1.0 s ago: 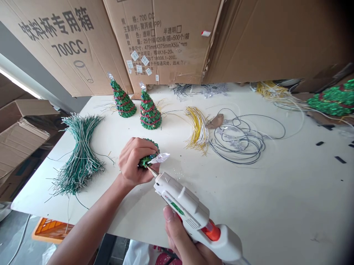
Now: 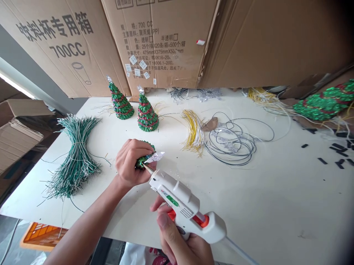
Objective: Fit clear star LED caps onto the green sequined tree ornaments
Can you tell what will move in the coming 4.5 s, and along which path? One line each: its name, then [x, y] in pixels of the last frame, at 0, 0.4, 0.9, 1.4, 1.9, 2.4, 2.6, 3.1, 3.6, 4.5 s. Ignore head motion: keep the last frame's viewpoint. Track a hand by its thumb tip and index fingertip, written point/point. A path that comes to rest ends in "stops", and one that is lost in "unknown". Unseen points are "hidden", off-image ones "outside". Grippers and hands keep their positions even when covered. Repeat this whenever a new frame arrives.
right hand: [159, 210]/[155, 218] [164, 202]/[168, 233] [160, 204]/[158, 220] [162, 201]/[164, 227] [160, 203]/[157, 224] [163, 199]/[165, 231] [161, 201]/[150, 218] [160, 201]/[152, 220] [160, 201]/[151, 219] [163, 201]/[164, 232]

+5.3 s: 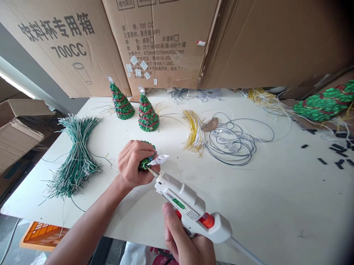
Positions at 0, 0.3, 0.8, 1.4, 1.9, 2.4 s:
right hand: [162, 201]/[171, 228] [164, 201]/[170, 227] [163, 201]/[172, 229] [163, 202]/[172, 235] [164, 201]/[164, 227] [164, 201]/[162, 224]

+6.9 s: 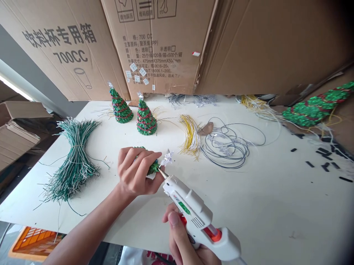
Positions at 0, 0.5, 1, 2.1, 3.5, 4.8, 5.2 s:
white hot glue gun: hidden hidden [199, 206] [196, 203] [196, 199] [192, 202] [194, 204]
green sequined tree with clear star: [145, 162] [146, 159] [143, 150] [143, 156] stops
left hand: [162, 165]/[161, 157] [160, 162]/[160, 158] [165, 161]/[170, 147] [164, 162]/[162, 157] [166, 164]/[162, 156] [162, 157]/[160, 156] [160, 158]/[161, 158]

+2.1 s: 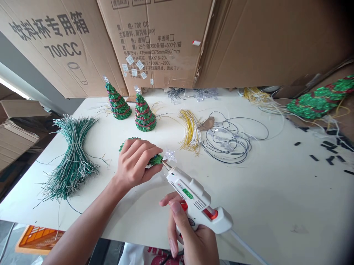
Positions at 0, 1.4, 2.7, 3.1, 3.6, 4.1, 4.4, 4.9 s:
white hot glue gun: [196, 200] [197, 196] [193, 200] [195, 201] [196, 202] [198, 207] [198, 210] [198, 207]
right hand: [173, 197]/[168, 215] [172, 190]/[182, 230] [168, 199]/[162, 207] [171, 191]/[184, 230] [171, 197]/[166, 217] [171, 203]/[167, 228] [171, 205]/[165, 230] [169, 203]/[165, 221]

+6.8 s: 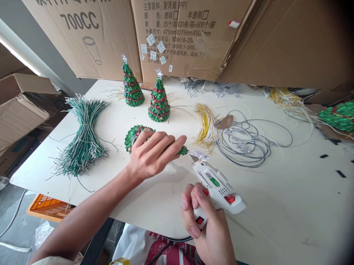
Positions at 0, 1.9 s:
white hot glue gun: [217, 188] [230, 211]
left hand: [182, 148]/[186, 140] [179, 144]/[176, 142]
right hand: [196, 187]/[195, 209] [201, 205]/[204, 237]

